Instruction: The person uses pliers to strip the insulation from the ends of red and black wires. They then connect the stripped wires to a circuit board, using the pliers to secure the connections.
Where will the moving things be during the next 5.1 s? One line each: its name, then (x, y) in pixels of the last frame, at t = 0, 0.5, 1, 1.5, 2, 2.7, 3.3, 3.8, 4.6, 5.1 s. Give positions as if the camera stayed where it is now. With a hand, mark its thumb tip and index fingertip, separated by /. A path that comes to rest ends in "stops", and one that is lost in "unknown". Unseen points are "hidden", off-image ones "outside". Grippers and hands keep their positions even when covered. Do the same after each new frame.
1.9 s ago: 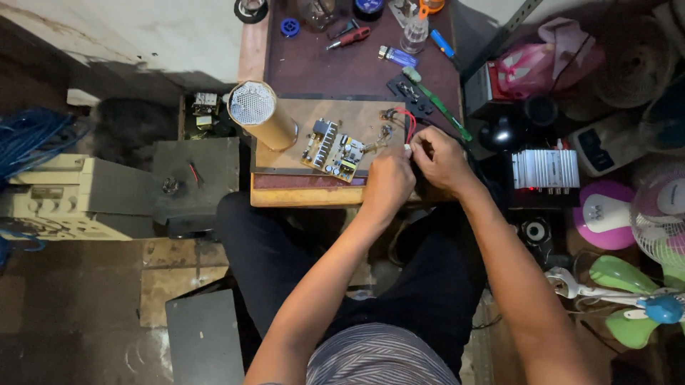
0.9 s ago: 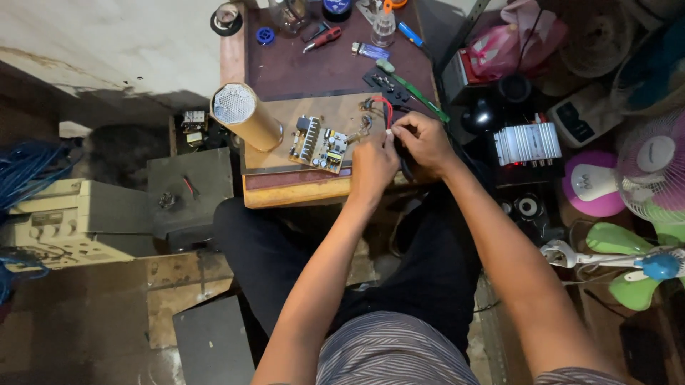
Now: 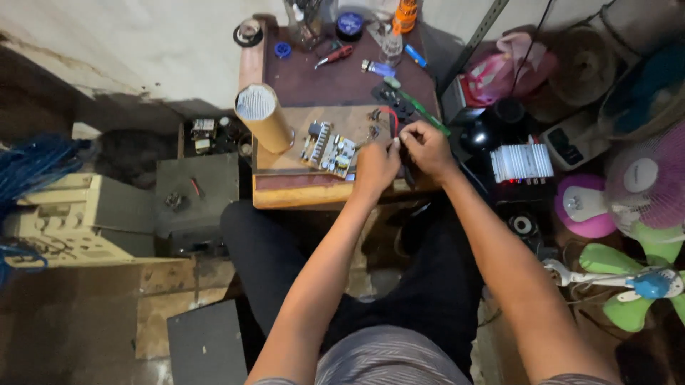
black-handled pliers: (409, 171) (409, 171) (409, 171) hidden hidden hidden hidden hidden (410, 147) (423, 142)
left hand: (398, 143)/(396, 147) (398, 146)/(397, 151) (401, 148)/(399, 149) (397, 141)/(399, 146) (399, 144)/(398, 148) (398, 143)/(397, 157) (395, 142)/(395, 153) (397, 142)/(400, 152) (385, 137)/(395, 136) (389, 137)/(394, 137)
right hand: (405, 134)/(402, 133) (399, 135)/(397, 131) (403, 133)/(398, 133) (402, 133)/(400, 135) (401, 133)/(400, 136) (399, 136)/(397, 134) (402, 134)/(398, 132) (398, 139)/(399, 137) (408, 160)/(419, 145) (428, 146)/(423, 138)

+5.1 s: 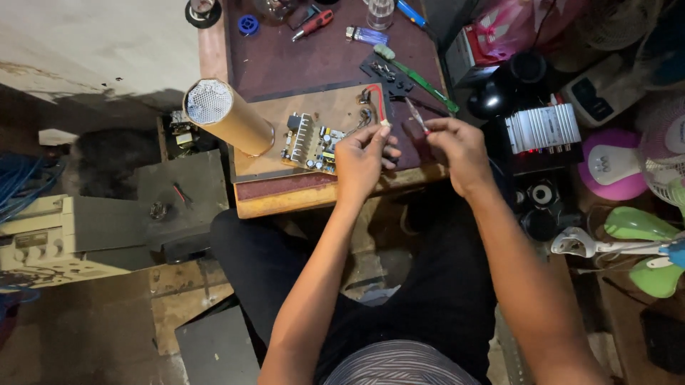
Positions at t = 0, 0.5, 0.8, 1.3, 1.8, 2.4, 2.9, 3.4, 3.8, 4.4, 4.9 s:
black-handled pliers: (425, 128) (423, 142) (420, 149) (419, 149) (420, 147) (421, 138) (404, 127) (426, 145) (426, 145) (426, 145) hidden
circuit board with heatsink: (312, 143) (312, 143) (312, 143) (312, 143) (312, 143) (312, 143) (312, 143) (314, 145) (317, 143) (312, 126) (314, 91)
red and black wires with white connector: (380, 102) (381, 103) (381, 103) (382, 103) (383, 103) (380, 105) (357, 102) (357, 102) (357, 102) (357, 102) hidden
left hand: (384, 131)/(390, 129) (386, 130)/(389, 129) (387, 130)/(389, 129) (389, 129)/(391, 128) (393, 129)/(395, 129) (400, 137)/(400, 139) (321, 183)/(317, 173) (337, 176)/(272, 154) (335, 171)/(275, 152) (333, 158)/(249, 130) (344, 112)/(252, 68)
right hand: (431, 133)/(425, 123) (416, 148)/(420, 127) (414, 154)/(414, 133) (414, 152)/(415, 135) (414, 151)/(415, 135) (417, 144)/(424, 127) (404, 131)/(408, 120) (349, 135)/(349, 132) (352, 135)/(351, 130) (347, 126)/(352, 124) (349, 123)/(350, 122)

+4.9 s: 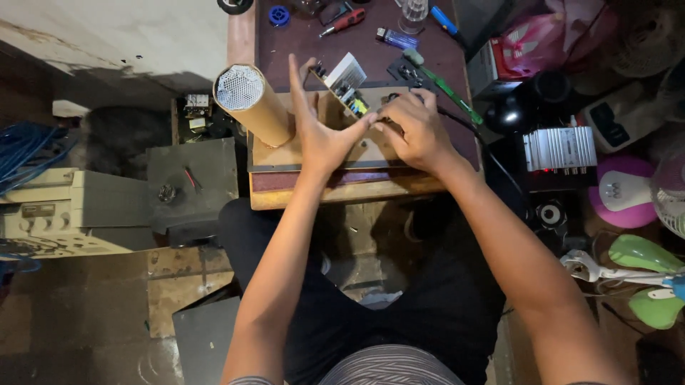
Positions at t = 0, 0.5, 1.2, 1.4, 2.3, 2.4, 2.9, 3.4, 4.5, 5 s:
circuit board with heatsink: (342, 88) (353, 68) (363, 68) stops
left hand: (376, 112)/(289, 58) (372, 82)/(313, 27) (372, 87)/(329, 23) (372, 88)/(329, 23) (365, 84)/(318, 24) stops
right hand: (377, 123)/(378, 123) (378, 120)/(378, 114) (373, 113)/(371, 110) (376, 111)/(373, 108) (379, 122)/(384, 112) (382, 121)/(383, 112) (385, 125)/(390, 116) (382, 122)/(394, 136) (386, 120)/(387, 118) (381, 117)/(387, 86)

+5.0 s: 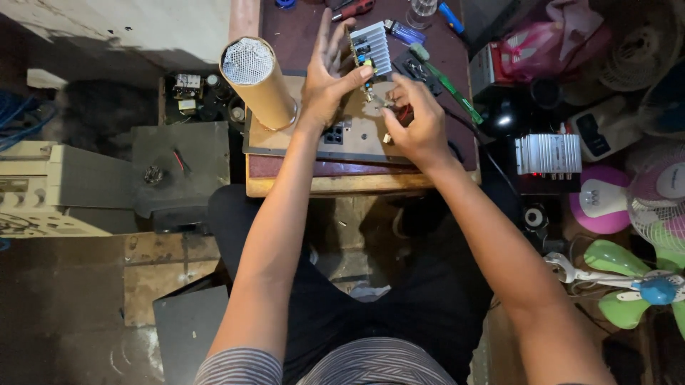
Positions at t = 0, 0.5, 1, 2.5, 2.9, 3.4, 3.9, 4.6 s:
black-handled pliers: (452, 150) (452, 150) (452, 150) (437, 147) (456, 127) (405, 123) (431, 103) (417, 124)
circuit board with heatsink: (366, 53) (369, 54) (368, 54) (342, 88) (343, 88) (339, 86) stops
red and black wires with white connector: (400, 118) (398, 120) (394, 121) (401, 109) (401, 109) (401, 109) (412, 89) (411, 100)
left hand: (369, 69)/(326, 10) (371, 70)/(327, 10) (369, 70)/(326, 10) (344, 98)/(319, 57) (356, 106)/(337, 68) (375, 122)/(374, 110) (374, 119)/(375, 114) (375, 118)/(374, 118)
right hand: (385, 108)/(395, 76) (391, 109)/(392, 110) (390, 112)/(392, 110) (432, 159)/(446, 146) (482, 135)/(450, 125) (402, 135)/(398, 124) (425, 113)/(426, 104) (434, 114)/(409, 133)

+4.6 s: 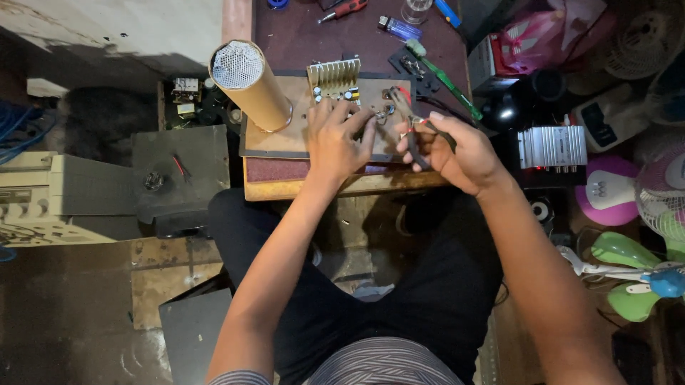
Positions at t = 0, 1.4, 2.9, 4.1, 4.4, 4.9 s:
black-handled pliers: (414, 124) (409, 115) (395, 116) (395, 109) stops
circuit board with heatsink: (334, 86) (336, 67) (332, 72) (333, 67) (317, 72) (317, 68)
left hand: (372, 118)/(371, 118) (372, 95)/(373, 107) (363, 93)/(368, 100) (356, 97)/(373, 98) (364, 95)/(371, 93) (379, 93)/(374, 87)
right hand: (432, 113)/(407, 133) (424, 131)/(416, 95) (417, 107)/(404, 82) (416, 112)/(406, 80) (408, 122)/(409, 84) (401, 131)/(406, 92)

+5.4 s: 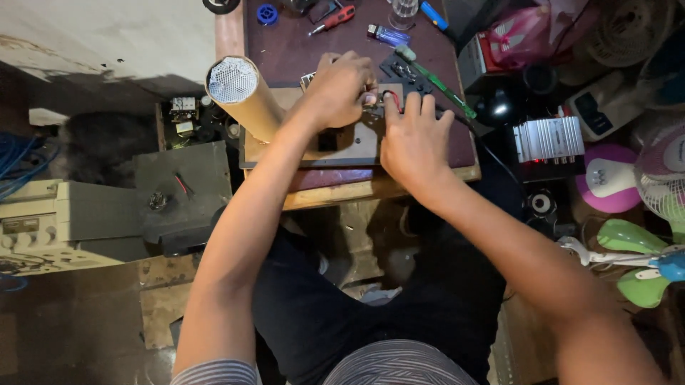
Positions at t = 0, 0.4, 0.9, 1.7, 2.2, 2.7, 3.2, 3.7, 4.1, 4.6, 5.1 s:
black-handled pliers: (380, 110) (380, 111) (384, 110) (392, 100) (418, 84) (407, 153) (400, 147) (411, 144) stops
circuit board with heatsink: (309, 81) (308, 81) (308, 80) (327, 76) (326, 79) (327, 82) stops
left hand: (361, 92)/(363, 99) (361, 91)/(368, 94) (360, 91)/(367, 96) (378, 112)/(359, 106) (376, 111)/(368, 102) (369, 114)/(366, 114) (374, 125)/(364, 120) (386, 107)/(388, 108) (370, 108)/(388, 104) (369, 101)/(388, 102) (370, 121)/(378, 107)
right hand: (390, 134)/(390, 96) (390, 135)/(389, 97) (396, 127)/(392, 99) (396, 108)/(398, 116) (414, 80)/(404, 98) (396, 163)/(408, 163) (390, 158)/(401, 159) (401, 155)/(411, 157) (401, 153)/(415, 156) (400, 153)/(414, 156) (396, 157)/(407, 159)

